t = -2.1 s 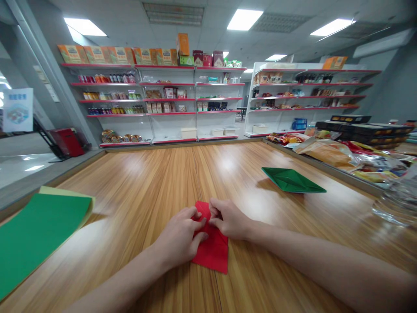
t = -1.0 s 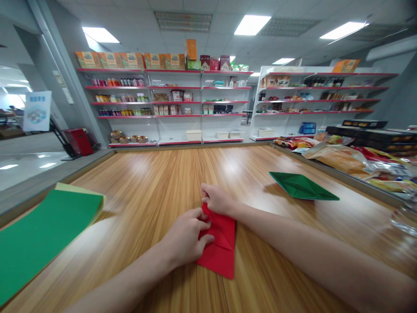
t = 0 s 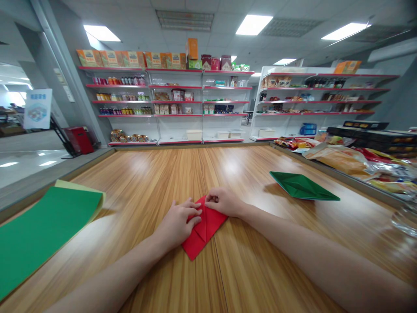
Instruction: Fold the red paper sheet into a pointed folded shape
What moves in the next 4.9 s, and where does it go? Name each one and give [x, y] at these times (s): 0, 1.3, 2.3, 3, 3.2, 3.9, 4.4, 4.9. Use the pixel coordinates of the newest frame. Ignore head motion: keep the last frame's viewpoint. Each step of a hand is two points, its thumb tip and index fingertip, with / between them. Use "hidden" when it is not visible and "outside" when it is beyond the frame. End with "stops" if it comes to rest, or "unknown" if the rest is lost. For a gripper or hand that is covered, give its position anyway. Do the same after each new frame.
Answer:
red folded paper: [201, 226] [200, 228] [204, 231] [203, 232] [203, 232] [196, 235] stops
left hand: [199, 218]/[205, 217] [200, 223]/[208, 227] [198, 231]/[211, 223] [199, 231]/[212, 223] [199, 231]/[211, 228] [198, 230]/[209, 236] [199, 230]/[210, 236] [200, 233]/[210, 235]
right hand: [207, 204]/[207, 205] [211, 233]/[210, 240] [215, 210]/[215, 215] [215, 215]/[215, 221] [214, 222]/[213, 228] [209, 247]/[206, 254] [210, 244]/[207, 250] [211, 238]/[207, 242]

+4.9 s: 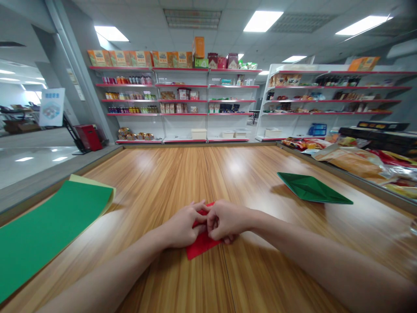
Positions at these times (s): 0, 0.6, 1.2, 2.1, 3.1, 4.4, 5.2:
red folded paper: [205, 233] [204, 231] [207, 235] [210, 235] [212, 234] [216, 230] [210, 236]
left hand: [207, 231]/[217, 233] [205, 247]/[220, 231] [205, 258]/[217, 247] [208, 259]/[226, 235] [208, 258]/[226, 223] [214, 241]/[225, 216] [209, 230]/[229, 226]
right hand: [218, 236]/[214, 240] [217, 239]/[215, 242] [214, 248]/[216, 251] [219, 239]/[218, 242] [227, 227]/[226, 230] [229, 204]/[230, 207] [223, 237]/[220, 244]

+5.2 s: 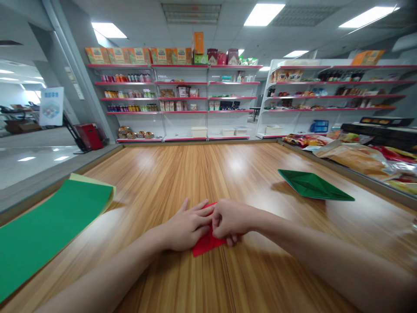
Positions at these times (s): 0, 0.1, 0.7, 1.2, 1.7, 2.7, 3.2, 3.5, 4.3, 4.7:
left hand: [209, 227]/[228, 224] [209, 227]/[228, 227] [209, 228]/[226, 229] [210, 228]/[227, 229] [209, 228]/[227, 229] [209, 229]/[228, 229] [210, 229]/[228, 229] [208, 230]/[228, 224] [217, 245]/[229, 222] [218, 249]/[230, 216]
right hand: [222, 234]/[219, 241] [222, 239]/[218, 245] [219, 245]/[216, 249] [219, 246]/[217, 249] [219, 246]/[216, 249] [219, 245]/[215, 248] [221, 238]/[218, 242] [222, 233]/[220, 238] [222, 228]/[222, 230] [223, 224]/[223, 228]

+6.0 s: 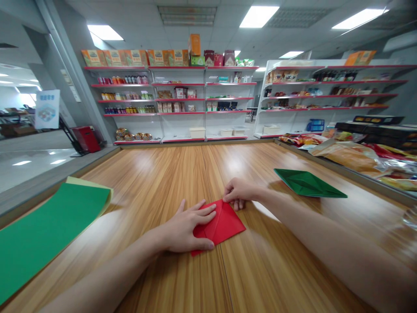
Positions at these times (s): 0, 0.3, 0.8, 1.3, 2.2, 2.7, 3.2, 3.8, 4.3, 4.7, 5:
red folded paper: [212, 226] [211, 226] [211, 228] [205, 231] [206, 232] [209, 231] [211, 231] [211, 232] [211, 231] [212, 230] [214, 228]
left hand: [216, 253]/[222, 211] [214, 255]/[222, 211] [210, 255]/[223, 211] [205, 257]/[216, 205] [205, 259]/[219, 206] [207, 260]/[216, 204] [207, 260]/[216, 205] [206, 259]/[222, 217] [207, 260]/[223, 222] [210, 257]/[222, 216] [212, 230]/[223, 213]
right hand: [223, 202]/[227, 202] [225, 200]/[229, 200] [223, 214]/[225, 215] [214, 247]/[217, 250] [216, 243]/[218, 247] [219, 236]/[221, 239] [223, 228]/[225, 230] [225, 218]/[229, 217] [229, 210]/[234, 208] [231, 204]/[236, 203] [223, 203]/[225, 206]

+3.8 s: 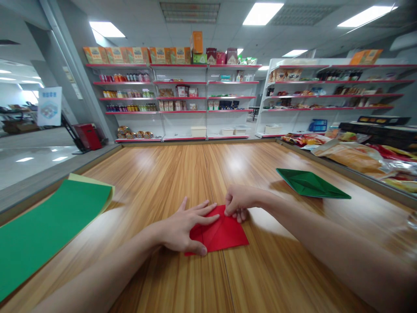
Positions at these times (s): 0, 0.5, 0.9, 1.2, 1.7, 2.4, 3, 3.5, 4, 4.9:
left hand: [208, 257]/[224, 216] [208, 258]/[225, 221] [212, 256]/[224, 215] [213, 229]/[225, 212] [215, 225]/[221, 205] unknown
right hand: [226, 218]/[231, 217] [230, 209]/[236, 207] [232, 204]/[237, 203] [225, 202]/[227, 205] [225, 200]/[226, 204] [220, 211]/[226, 215] [215, 239]/[219, 238] [217, 237]/[217, 235] [215, 240]/[216, 236] [219, 223]/[224, 223]

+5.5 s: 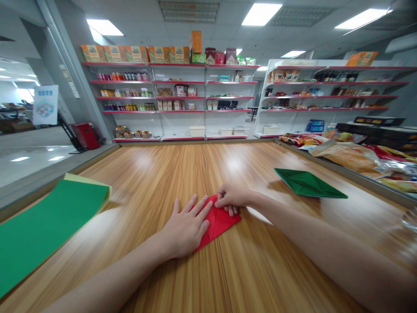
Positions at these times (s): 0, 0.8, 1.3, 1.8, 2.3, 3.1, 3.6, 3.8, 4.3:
red folded paper: [212, 222] [209, 219] [209, 215] [207, 212] [206, 212] [202, 188] [192, 186] [191, 185] [196, 187]
left hand: [211, 221]/[213, 202] [207, 218]/[207, 200] [206, 215]/[207, 204] [207, 213]/[206, 197] [209, 218]/[210, 204] [193, 199]/[192, 179] [188, 187]/[194, 188] [183, 183]/[190, 186] [190, 188]/[185, 181]
right hand: [216, 207]/[221, 207] [215, 190]/[221, 197] [215, 199]/[223, 199] [207, 198]/[220, 204] [209, 195]/[215, 202] [215, 184]/[214, 191] [210, 194]/[202, 188] [210, 198]/[201, 188] [211, 190]/[208, 181]

